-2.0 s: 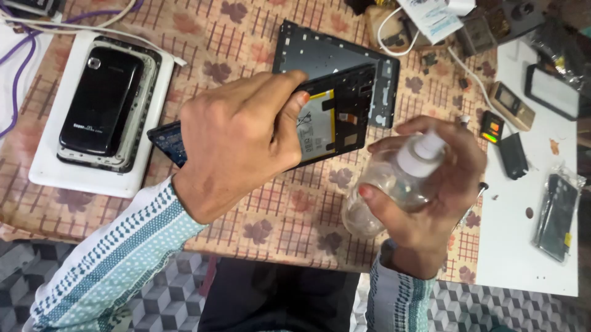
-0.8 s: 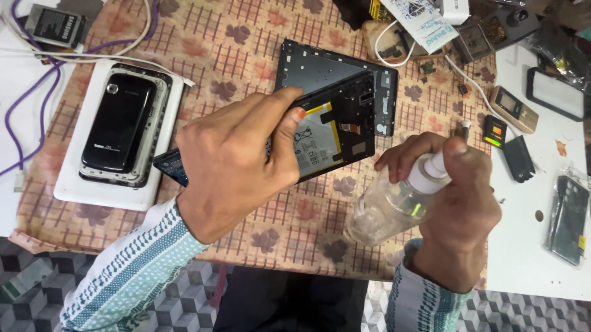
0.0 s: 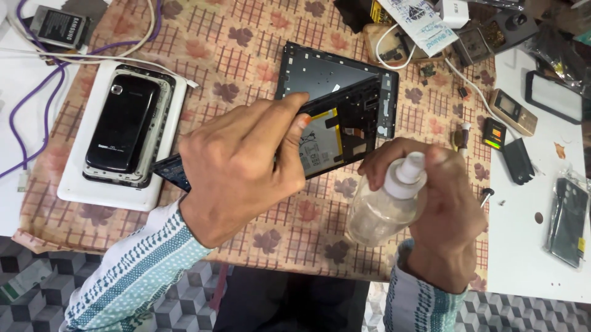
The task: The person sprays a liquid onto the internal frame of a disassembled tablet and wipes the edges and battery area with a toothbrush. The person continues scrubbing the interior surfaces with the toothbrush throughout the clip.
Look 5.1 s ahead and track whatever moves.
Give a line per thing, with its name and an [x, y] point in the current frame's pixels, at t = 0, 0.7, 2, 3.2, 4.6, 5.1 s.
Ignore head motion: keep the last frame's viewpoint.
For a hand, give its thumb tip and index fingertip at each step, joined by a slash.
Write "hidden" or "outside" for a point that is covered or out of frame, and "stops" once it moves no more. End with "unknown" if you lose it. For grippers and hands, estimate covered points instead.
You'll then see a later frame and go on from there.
opened tablet with exposed battery: [274, 145] [274, 150] [276, 159] [263, 153] [292, 198] [304, 198]
clear spray bottle: [386, 203] [385, 203] [414, 232] [380, 194] [452, 102] [441, 119]
left hand: [292, 114]/[297, 100] [294, 118]/[299, 104] [301, 138]/[311, 121] [275, 113]/[283, 96] [321, 250]/[321, 158] [323, 253]/[331, 168]
right hand: [449, 153]/[388, 181] [432, 171]/[395, 178] [516, 261]/[471, 231] [343, 176]/[395, 142] [450, 111]/[536, 86] [489, 191]/[492, 186]

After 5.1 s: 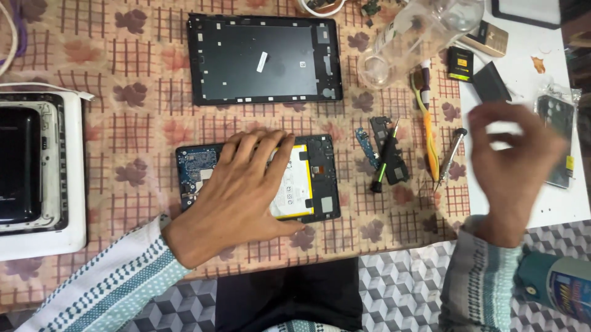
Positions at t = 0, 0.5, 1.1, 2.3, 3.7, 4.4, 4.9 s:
yellow-orange toothbrush: [428, 129] [442, 145] [324, 184] [326, 183] [336, 214] [355, 187] [373, 180]
left hand: [298, 231]/[285, 139] [300, 227]/[290, 137] [305, 227]/[293, 138] [304, 223]/[302, 163] [316, 221]/[295, 163] [311, 218]/[291, 163] [325, 254]/[323, 243]
right hand: [477, 122]/[481, 114] [430, 158]/[433, 156] [335, 215]/[330, 193] [338, 211]/[336, 188] [337, 224]/[329, 196] [359, 198]/[356, 178] [380, 192]/[382, 168]

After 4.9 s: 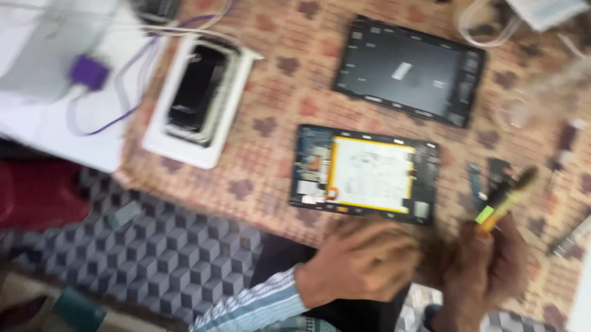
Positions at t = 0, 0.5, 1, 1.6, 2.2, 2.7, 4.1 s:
yellow-orange toothbrush: [497, 214] [477, 217] [224, 265] [275, 326] [449, 265] [435, 265] [489, 267]
left hand: [408, 264]/[413, 252] [437, 254]/[446, 232] unknown
right hand: [484, 235]/[495, 215] [476, 240]/[485, 221] [240, 268]/[238, 233] [303, 326]/[298, 298] [459, 292]/[456, 264] [437, 294]/[435, 270] [504, 279]/[490, 262]

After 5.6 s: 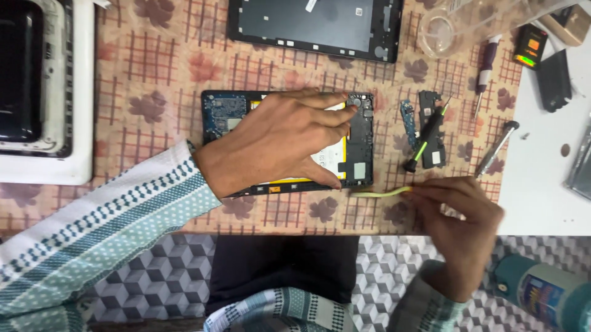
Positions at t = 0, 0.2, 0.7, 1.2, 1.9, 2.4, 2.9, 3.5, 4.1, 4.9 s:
yellow-orange toothbrush: [404, 190] [392, 190] [397, 194] [385, 194] [408, 191] [400, 196] [480, 188] [412, 158] [523, 226] [526, 217]
green and black screwdriver: [427, 138] [427, 138] [427, 138] [427, 138] [427, 138] [427, 138] [427, 138] [435, 133] [465, 206] [487, 209]
right hand: [403, 196]/[406, 183] [404, 199]/[406, 185] [397, 200]/[401, 184] [408, 203]/[410, 189] [431, 202]/[428, 188] [421, 204]/[420, 193] [491, 195]/[463, 200] [399, 171]/[421, 150] [470, 181]/[489, 203] [510, 215]/[496, 198]

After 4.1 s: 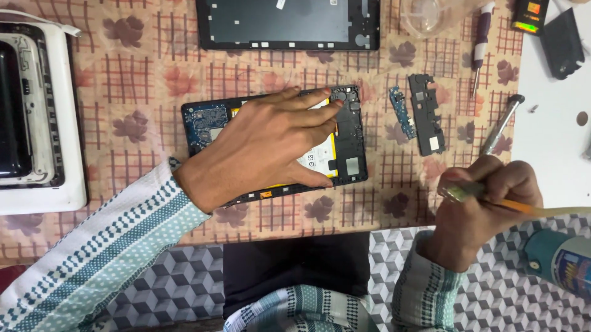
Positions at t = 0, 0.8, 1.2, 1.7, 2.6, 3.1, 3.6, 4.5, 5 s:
yellow-orange toothbrush: [526, 209] [531, 198] [513, 209] [501, 183] [479, 183] [460, 228] [459, 218] [455, 217] [451, 212]
green and black screwdriver: [464, 192] [490, 190] [463, 183] [451, 181] [425, 195] [414, 212] stops
right hand: [467, 165]/[488, 187] [514, 197]/[498, 180] [460, 195]/[466, 185] [462, 183]/[462, 184] [406, 177]/[413, 193] [391, 186]/[399, 193] stops

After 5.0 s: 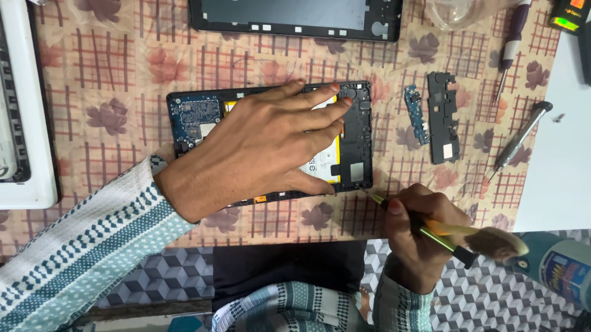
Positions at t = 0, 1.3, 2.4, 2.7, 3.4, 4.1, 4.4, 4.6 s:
yellow-orange toothbrush: [464, 231] [459, 171] [501, 160] [502, 107] [480, 89] [512, 123] [398, 210] [407, 213]
green and black screwdriver: [422, 228] [431, 199] [470, 188] [473, 143] [445, 136] [415, 149] stops
right hand: [397, 199]/[404, 206] [411, 176]/[404, 183] [439, 164]/[438, 179] [438, 119]/[459, 137] [485, 104]/[472, 107] [490, 145]/[503, 122] [405, 220]/[404, 205] [412, 219]/[412, 205]

